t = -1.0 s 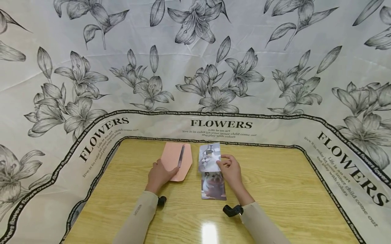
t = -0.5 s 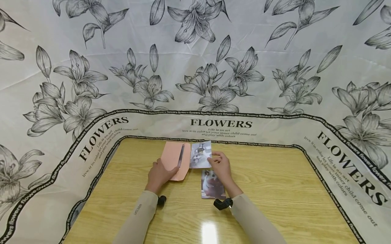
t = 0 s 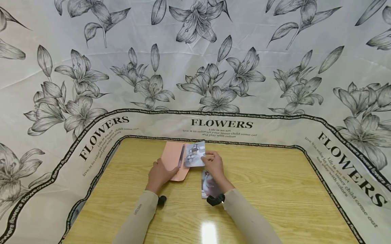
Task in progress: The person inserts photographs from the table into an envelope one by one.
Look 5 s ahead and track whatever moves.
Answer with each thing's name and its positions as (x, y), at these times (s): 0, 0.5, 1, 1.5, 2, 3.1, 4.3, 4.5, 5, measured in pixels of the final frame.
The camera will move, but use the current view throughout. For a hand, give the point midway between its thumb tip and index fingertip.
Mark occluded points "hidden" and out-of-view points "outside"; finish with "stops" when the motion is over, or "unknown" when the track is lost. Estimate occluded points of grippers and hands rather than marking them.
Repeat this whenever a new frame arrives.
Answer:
pale blue-white photograph: (195, 155) (191, 155) (189, 154) (186, 154) (186, 154) (184, 154) stops
right hand: (209, 155) (206, 155) (202, 154) (199, 155) (198, 156) (192, 157) stops

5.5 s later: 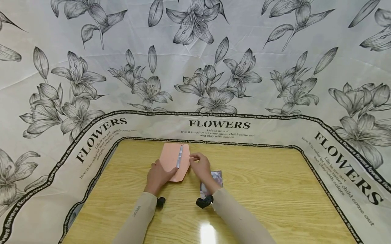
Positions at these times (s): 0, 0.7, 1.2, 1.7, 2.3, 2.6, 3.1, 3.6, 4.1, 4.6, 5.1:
purple hamster photograph: (215, 180) (215, 180) (215, 180) (215, 180) (213, 185) (212, 185) (212, 186) (210, 188) (209, 187) (210, 175) (206, 163)
right hand: (196, 157) (212, 164) (220, 174) (227, 184) (226, 188) (225, 189) (224, 189) (224, 188) (223, 185) (224, 174) (220, 164)

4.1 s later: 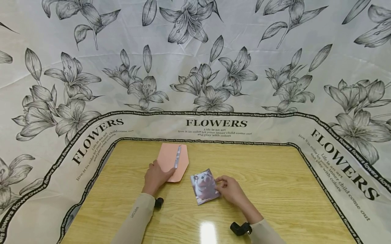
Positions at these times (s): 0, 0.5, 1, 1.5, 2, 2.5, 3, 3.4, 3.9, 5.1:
purple hamster photograph: (205, 186) (206, 174) (202, 163) (194, 159) (189, 156) (187, 156) (185, 155) (183, 156) (182, 156) (179, 157)
right hand: (220, 184) (221, 173) (218, 163) (209, 159) (205, 156) (203, 155) (200, 155) (197, 155) (194, 157) (187, 159)

